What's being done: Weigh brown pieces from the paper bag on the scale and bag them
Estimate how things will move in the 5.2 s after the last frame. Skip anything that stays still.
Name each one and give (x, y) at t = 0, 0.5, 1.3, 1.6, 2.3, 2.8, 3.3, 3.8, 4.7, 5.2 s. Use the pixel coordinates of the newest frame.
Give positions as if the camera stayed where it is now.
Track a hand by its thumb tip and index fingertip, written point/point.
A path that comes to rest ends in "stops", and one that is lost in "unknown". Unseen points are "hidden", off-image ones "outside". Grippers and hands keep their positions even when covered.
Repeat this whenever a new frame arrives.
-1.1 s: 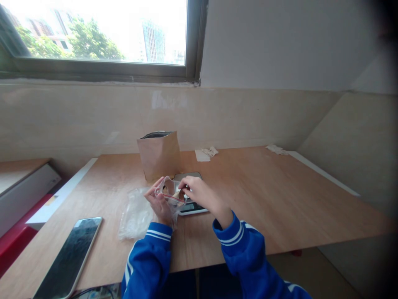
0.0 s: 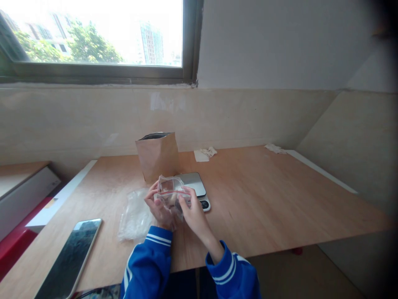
clear zip bag with brown pieces: (172, 198) (186, 201) (194, 210) (195, 210) (197, 211) (196, 213) (196, 213) (194, 213) (192, 214) (192, 216)
left hand: (156, 201)/(158, 193) (167, 191)/(170, 192) (177, 203)/(179, 203) (177, 202)/(179, 201) (176, 204)/(177, 202) stops
right hand: (181, 196)/(182, 187) (205, 190)/(196, 193) (213, 197)/(211, 197) (220, 197)/(212, 202) (221, 199)/(216, 199) (219, 198)/(214, 202) (214, 199)/(212, 198) (214, 198)/(209, 197) (208, 201)/(203, 202) (208, 201)/(205, 201)

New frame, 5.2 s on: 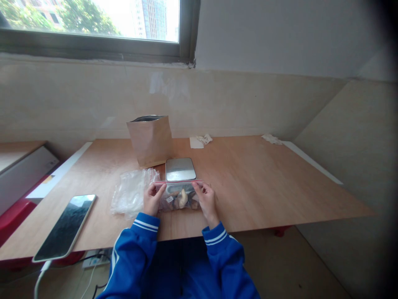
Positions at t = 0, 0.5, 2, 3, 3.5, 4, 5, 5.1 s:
left hand: (166, 185)/(165, 185) (166, 186)/(167, 186) (171, 189)/(170, 189) (175, 191)/(175, 192) (178, 192)/(177, 191) (176, 192)/(175, 191) stops
right hand: (195, 184)/(193, 184) (195, 184)/(192, 187) (191, 186)/(191, 187) (187, 190)/(186, 191) (183, 192)/(182, 190) stops

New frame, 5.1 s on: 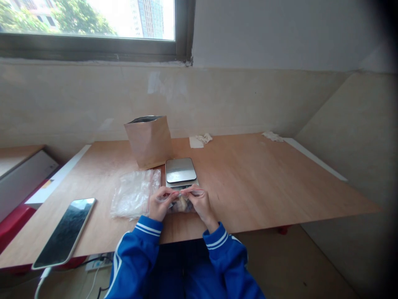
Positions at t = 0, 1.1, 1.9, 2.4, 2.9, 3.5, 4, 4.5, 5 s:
clear zip bag with brown pieces: (180, 202) (179, 201) (223, 171) (219, 173) (216, 162) stops
brown paper bag: (149, 142) (149, 142) (149, 142) (149, 142) (154, 150) (158, 159) (161, 165) stops
left hand: (177, 194)/(176, 195) (152, 185)/(176, 193) (153, 190)/(158, 183) unknown
right hand: (183, 192)/(181, 193) (202, 181)/(188, 193) (236, 155)/(234, 165) (213, 173)/(220, 166) (195, 157)/(197, 143) (157, 169)/(155, 166) (157, 175)/(155, 164) (146, 173)/(142, 162) (158, 180)/(149, 174)

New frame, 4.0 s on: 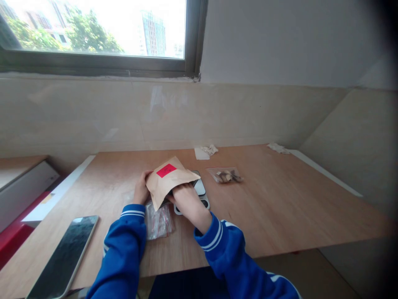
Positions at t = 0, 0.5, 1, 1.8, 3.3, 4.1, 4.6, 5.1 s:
brown paper bag: (169, 179) (168, 180) (168, 180) (167, 172) (156, 156) stops
handful of brown dried slices: hidden hidden hidden (179, 173) (190, 183) stops
round brown dried slice: hidden hidden hidden hidden (170, 191) (169, 190) (182, 186) (182, 186)
right hand: (166, 190)/(164, 178) (156, 189)/(152, 176) (167, 196)/(158, 189) (182, 177)/(168, 177) (193, 177)/(189, 171) (172, 186)/(168, 184) (190, 180)/(186, 178) (191, 177)/(185, 173)

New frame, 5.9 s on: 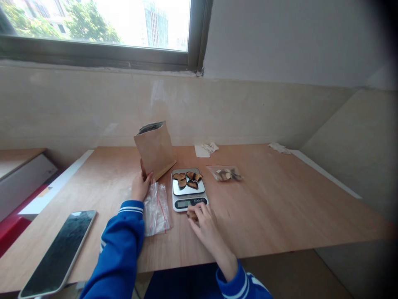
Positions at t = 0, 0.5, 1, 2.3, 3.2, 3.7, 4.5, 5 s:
brown paper bag: (155, 151) (155, 152) (155, 152) (166, 166) (170, 176) (171, 177) (169, 164) (153, 151)
tan dried slice: (192, 214) (187, 206) (181, 189) stops
right hand: (193, 219)/(187, 213) (192, 210)/(185, 210) (188, 189)/(180, 187) (179, 169)/(169, 171) (163, 185)/(159, 178) unknown

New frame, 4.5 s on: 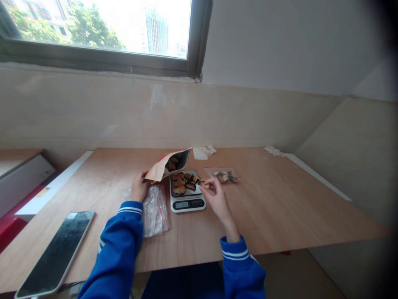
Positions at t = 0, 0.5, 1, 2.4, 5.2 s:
brown paper bag: (167, 165) (152, 152) stops
dark brown dried slice: hidden hidden (196, 178) (196, 178) (210, 174)
left hand: (150, 179)/(150, 172) (151, 174)/(149, 175) (152, 174)/(149, 175) (154, 211)/(155, 202) unknown
right hand: (201, 187)/(205, 184) (201, 193)/(200, 190) (207, 192)/(201, 186) (215, 197)/(210, 191) (212, 177)/(211, 176)

